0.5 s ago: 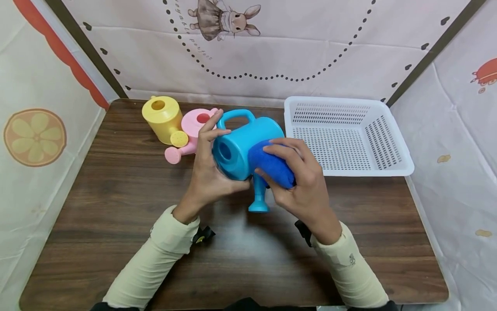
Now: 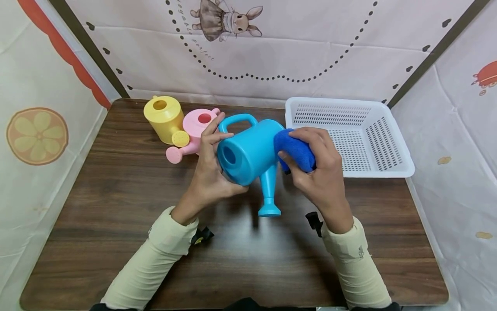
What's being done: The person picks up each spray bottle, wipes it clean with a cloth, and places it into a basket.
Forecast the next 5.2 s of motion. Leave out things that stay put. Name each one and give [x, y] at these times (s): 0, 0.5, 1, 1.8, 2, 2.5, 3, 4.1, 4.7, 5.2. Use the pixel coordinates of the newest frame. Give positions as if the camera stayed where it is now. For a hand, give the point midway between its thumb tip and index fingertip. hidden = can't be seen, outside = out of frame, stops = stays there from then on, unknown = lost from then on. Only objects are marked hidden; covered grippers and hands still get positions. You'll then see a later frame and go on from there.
blue toy watering can: [250, 153] [251, 148] [252, 151] [253, 154] [252, 153] [248, 142] [245, 140] [241, 135] [244, 132] [249, 134]
dark blue cloth: [294, 150] [275, 168] [300, 148] [278, 162] [280, 161] [279, 167] [271, 177] [286, 171] [289, 166] [287, 173]
left hand: [231, 157] [234, 158] [233, 153] [243, 160] [243, 161] [233, 153] [229, 153] [221, 146] [221, 143] [226, 144]
right hand: [274, 146] [255, 168] [279, 143] [258, 162] [261, 160] [259, 165] [250, 178] [266, 164] [269, 155] [269, 161]

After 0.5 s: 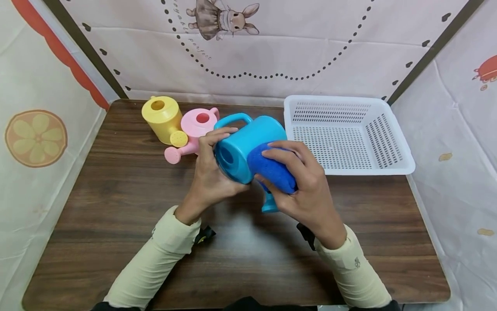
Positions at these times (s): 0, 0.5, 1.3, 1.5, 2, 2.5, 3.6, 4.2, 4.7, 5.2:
blue toy watering can: [248, 148] [249, 151] [250, 153] [250, 152] [245, 142] [242, 140] [237, 134] [240, 131] [246, 133] [243, 135]
dark blue cloth: [272, 168] [297, 146] [275, 161] [277, 160] [276, 166] [268, 176] [284, 170] [287, 165] [285, 172] [291, 173]
left hand: [232, 158] [230, 153] [241, 160] [240, 161] [230, 153] [226, 153] [218, 145] stops
right hand: [252, 167] [276, 142] [255, 161] [258, 159] [256, 164] [247, 178] [263, 163] [266, 154] [267, 160] [277, 160]

